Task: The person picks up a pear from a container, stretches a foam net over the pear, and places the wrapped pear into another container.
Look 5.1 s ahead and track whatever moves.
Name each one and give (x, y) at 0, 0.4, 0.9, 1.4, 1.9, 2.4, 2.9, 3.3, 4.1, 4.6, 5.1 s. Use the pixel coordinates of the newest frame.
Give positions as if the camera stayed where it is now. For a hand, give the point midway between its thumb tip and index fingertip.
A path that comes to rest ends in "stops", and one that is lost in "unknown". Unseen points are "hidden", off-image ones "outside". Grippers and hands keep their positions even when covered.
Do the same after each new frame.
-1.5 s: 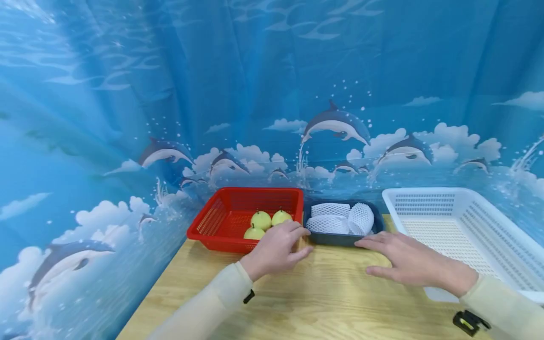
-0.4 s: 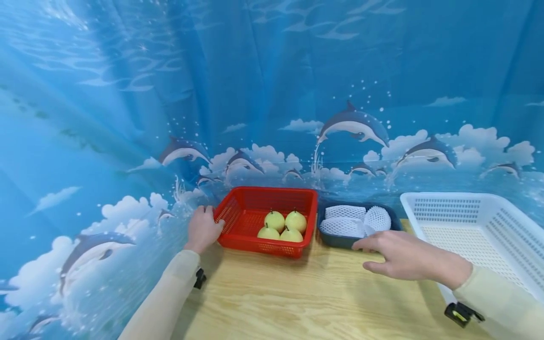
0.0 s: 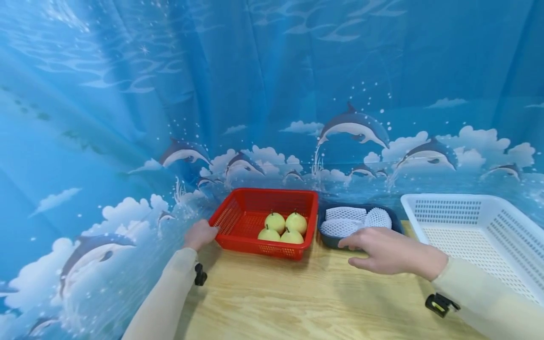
yellow pear: (292, 238) (292, 238) (292, 238) (292, 238) (292, 238) (292, 238) (295, 238) (295, 239) (293, 235) (295, 227) (309, 228)
right hand: (341, 255) (330, 252) (307, 239) (291, 230) (284, 225) (287, 235) (292, 242) (294, 241) (290, 240) (287, 227) (304, 228)

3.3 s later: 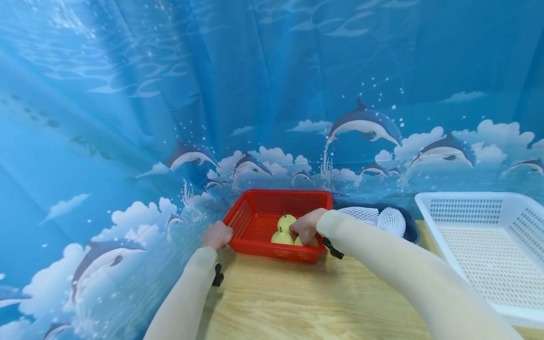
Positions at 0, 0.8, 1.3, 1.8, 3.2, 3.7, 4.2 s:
yellow pear: (305, 242) (303, 238) (305, 229) (320, 231) (362, 283) (362, 284) (367, 287)
right hand: (304, 244) (300, 243) (296, 229) (314, 230) (357, 285) (356, 284) (361, 287)

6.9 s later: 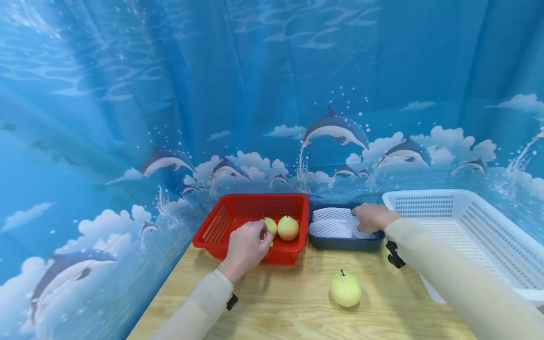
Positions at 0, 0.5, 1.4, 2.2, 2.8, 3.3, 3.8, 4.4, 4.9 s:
white foam net: (361, 224) (361, 211) (348, 224) (337, 251) (335, 260) (342, 271) (344, 267) (348, 273) (349, 280)
left hand: (266, 236) (272, 241) (300, 246) (314, 249) (316, 251) (331, 260) (332, 264) (330, 270) (331, 276)
right hand: (354, 222) (361, 204) (353, 210) (342, 237) (346, 226) (333, 247) (337, 248) (347, 257) (351, 267)

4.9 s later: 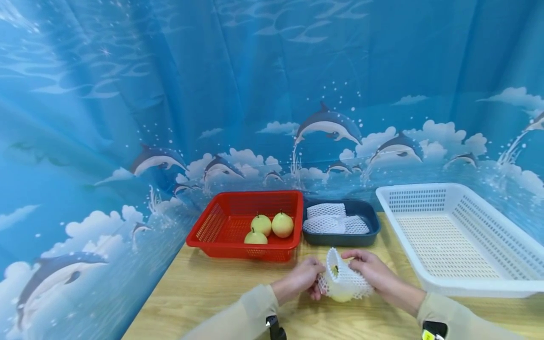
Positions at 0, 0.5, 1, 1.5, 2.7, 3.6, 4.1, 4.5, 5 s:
yellow pear: (341, 285) (341, 285) (341, 285) (341, 285) (343, 285) (341, 271) (337, 263) stops
white foam net: (343, 277) (342, 281) (341, 282) (340, 282) (342, 282) (340, 266) (336, 259) stops
left hand: (325, 272) (323, 274) (322, 276) (321, 270) (341, 289) (345, 271) (341, 264) stops
right hand: (345, 263) (346, 267) (349, 270) (352, 270) (344, 287) (345, 272) (340, 267) (345, 260) (346, 259)

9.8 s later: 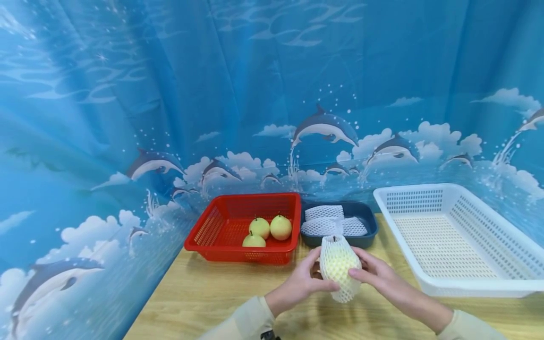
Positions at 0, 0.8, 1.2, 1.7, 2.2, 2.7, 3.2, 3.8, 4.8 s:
yellow pear: (340, 266) (340, 263) (340, 265) (344, 264) (343, 266) (356, 269) (374, 263) (400, 228) (421, 199)
white foam net: (340, 266) (339, 260) (339, 264) (344, 262) (343, 264) (356, 267) (373, 261) (399, 226) (418, 198)
left hand: (337, 265) (344, 264) (342, 269) (340, 266) (345, 266) (356, 275) (368, 270) (406, 272) (424, 268)
right hand: (347, 257) (345, 258) (348, 259) (349, 259) (346, 262) (357, 265) (372, 258) (396, 222) (413, 197)

